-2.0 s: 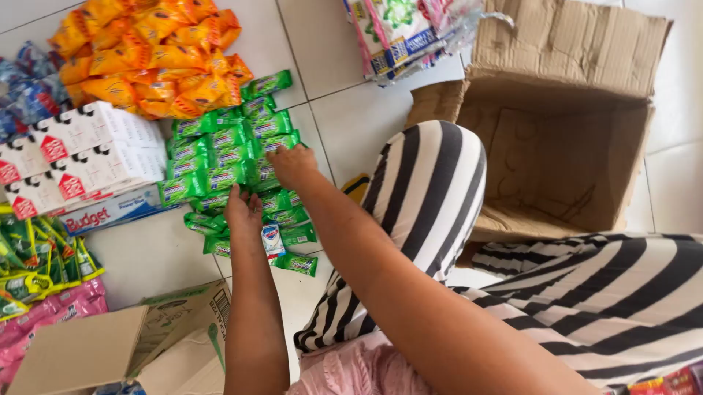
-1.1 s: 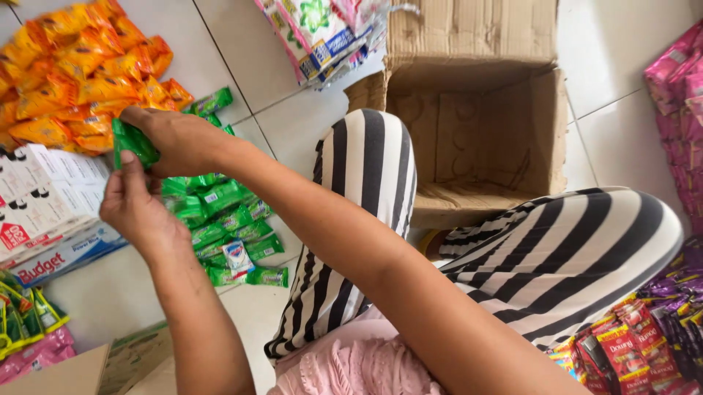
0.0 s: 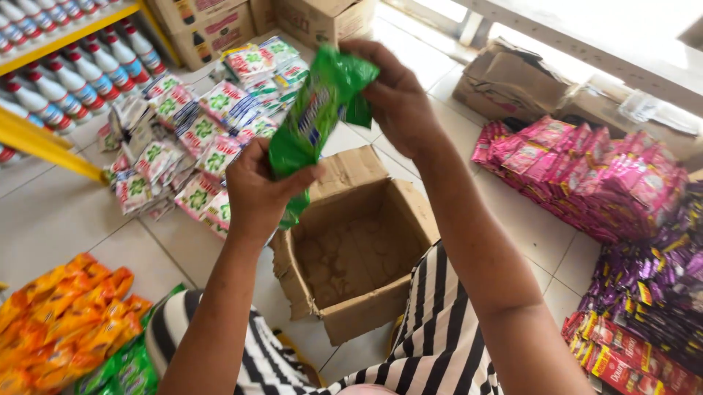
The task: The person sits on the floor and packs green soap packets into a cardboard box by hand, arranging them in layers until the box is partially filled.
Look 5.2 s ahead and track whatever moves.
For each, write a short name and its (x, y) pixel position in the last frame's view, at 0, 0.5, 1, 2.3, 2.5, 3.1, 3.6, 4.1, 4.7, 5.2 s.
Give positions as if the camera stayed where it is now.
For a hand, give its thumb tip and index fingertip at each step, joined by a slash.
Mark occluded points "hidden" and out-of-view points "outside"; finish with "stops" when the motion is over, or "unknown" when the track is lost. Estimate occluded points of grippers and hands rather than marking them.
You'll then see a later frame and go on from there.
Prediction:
strip of green soap packets: (313, 126) (330, 190) (375, 196) (348, 233) (356, 250) (333, 257) (326, 254) (316, 260) (323, 272) (318, 269)
open cardboard box: (351, 244) (351, 244) (351, 244) (351, 244) (351, 244) (351, 244) (351, 244) (353, 225) (361, 229) (350, 228)
left hand: (318, 167)/(294, 147) (341, 152)/(323, 159) (306, 160)/(311, 170) (334, 216)/(338, 215) (349, 232)/(349, 235) (330, 256)/(321, 261) (323, 247)/(315, 251) (292, 234)/(283, 231) (302, 220)/(299, 231) (295, 218)/(276, 216)
right hand: (355, 80)/(343, 48) (342, 218)/(323, 188) (361, 193)/(363, 174) (351, 217)/(340, 223) (353, 230)/(348, 241) (338, 261)/(337, 266) (337, 260)/(330, 263) (321, 256)/(319, 253) (316, 261)/(317, 252) (317, 245)/(318, 248)

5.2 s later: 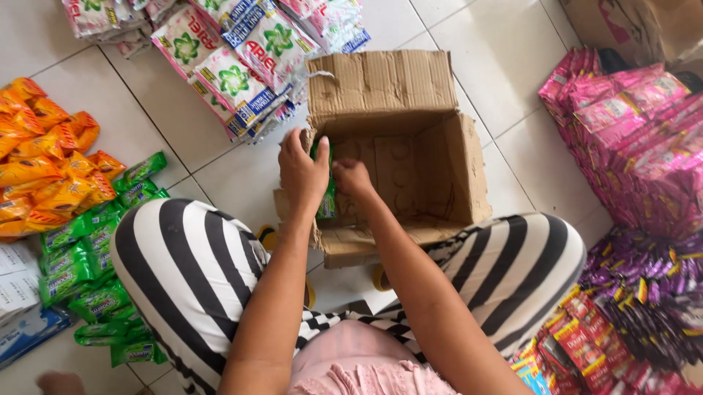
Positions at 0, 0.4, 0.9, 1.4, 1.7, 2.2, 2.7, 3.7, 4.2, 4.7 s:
strip of green soap packets: hidden hidden (110, 270) (110, 270) (108, 266) (38, 252) (197, 272) (544, 210) (490, 185) (470, 177)
open cardboard box: (390, 170) (404, 186) stops
left hand: (325, 140)/(297, 127) (113, 143)/(143, 129) (121, 280)/(128, 275) (163, 265)/(170, 265) (158, 256)/(164, 257) (30, 228)/(34, 243) outside/(25, 207) (458, 224)/(440, 166) (446, 193)/(431, 149) (461, 214)/(429, 170)
right hand: (333, 163)/(332, 165) (188, 162)/(173, 158) (80, 235)/(90, 227) (181, 246)/(177, 220) (169, 269)/(178, 240) (103, 186)/(66, 171) (268, 164)/(217, 131) (576, 105)/(551, 113) (503, 105)/(504, 82) (456, 136)/(460, 109)

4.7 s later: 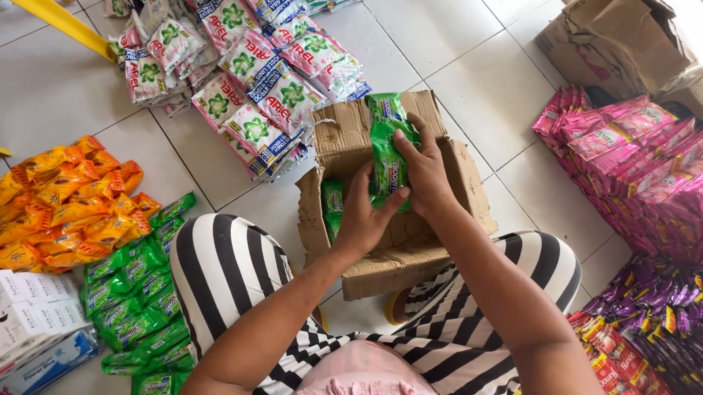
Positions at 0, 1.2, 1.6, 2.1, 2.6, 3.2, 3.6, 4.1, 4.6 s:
strip of green soap packets: (389, 151) (356, 177) (338, 173) (365, 183) (348, 205) (349, 214) (343, 206) (352, 206) (352, 206)
left hand: (409, 196)/(383, 167) (308, 147)/(335, 135) (348, 162)/(334, 140) (364, 163)/(363, 160) (359, 204)/(341, 206) (329, 230)/(338, 231) (322, 203)/(323, 208) (247, 148)/(267, 144) (23, 230)/(43, 214)
right hand: (400, 135)/(403, 116) (375, 175)/(374, 142) (367, 184)/(366, 152) (369, 170)/(359, 175) (355, 208)/(350, 214) (346, 208)/(345, 207) (347, 199)/(353, 202) (305, 148)/(291, 156) (40, 247)/(49, 231)

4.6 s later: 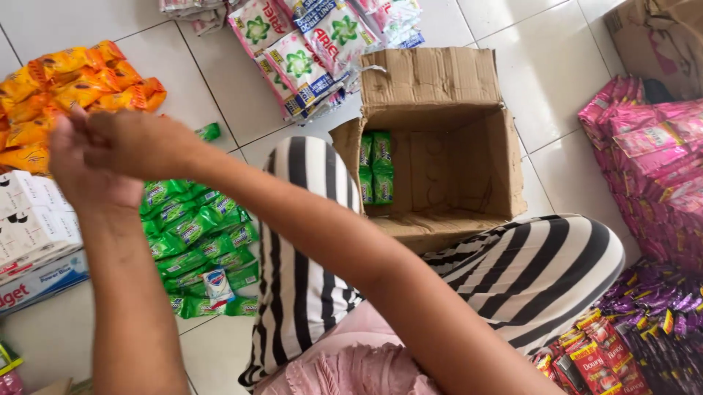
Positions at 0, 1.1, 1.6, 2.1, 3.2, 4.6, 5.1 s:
strip of green soap packets: hidden (186, 184) (257, 161) hidden (511, 179) (500, 144) (502, 244)
left hand: (60, 129)/(82, 116) (207, 184)/(175, 175) (231, 101)/(142, 39) unknown
right hand: (83, 153)/(91, 136) (192, 183)/(194, 169) (240, 161)/(219, 44) unknown

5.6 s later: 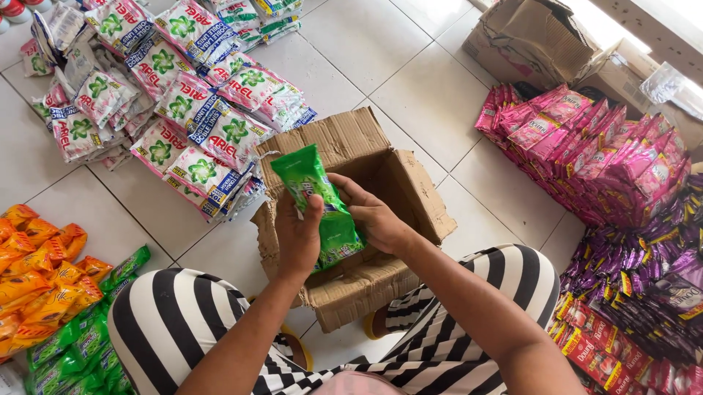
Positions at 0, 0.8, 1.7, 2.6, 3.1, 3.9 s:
strip of green soap packets: (319, 206) (322, 206) (350, 205) (334, 200) (337, 222) (337, 222)
left hand: (315, 198)/(314, 187) (316, 192)/(317, 183) (352, 211)/(343, 206) (340, 214)/(327, 192) (135, 191)/(106, 161) (154, 376)/(151, 370)
right hand: (340, 213)/(321, 176) (326, 207)/(323, 182) (350, 201)/(346, 197) (335, 195)/(338, 189) (133, 182)/(117, 163) (152, 308)/(157, 302)

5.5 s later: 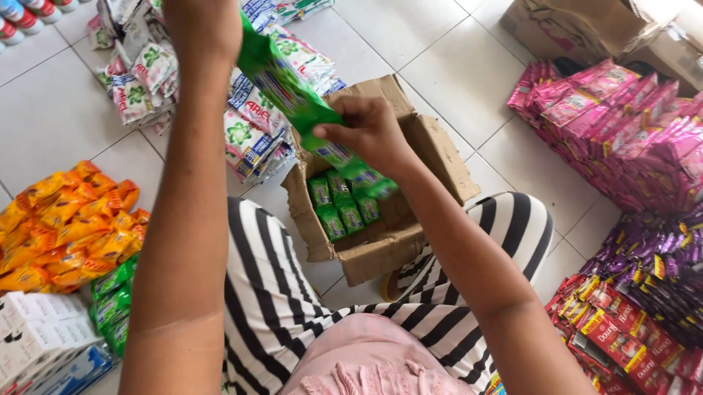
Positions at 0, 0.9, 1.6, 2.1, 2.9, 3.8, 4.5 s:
strip of green soap packets: (302, 104) (353, 136) (314, 127) (335, 121) (397, 178) (358, 185) (361, 183)
right hand: (315, 136)/(322, 132) (363, 101)/(353, 103) (359, 150)/(347, 178) (339, 161)/(342, 126) (394, 177)/(395, 175) (349, 235)/(350, 228) (347, 234)/(350, 233)

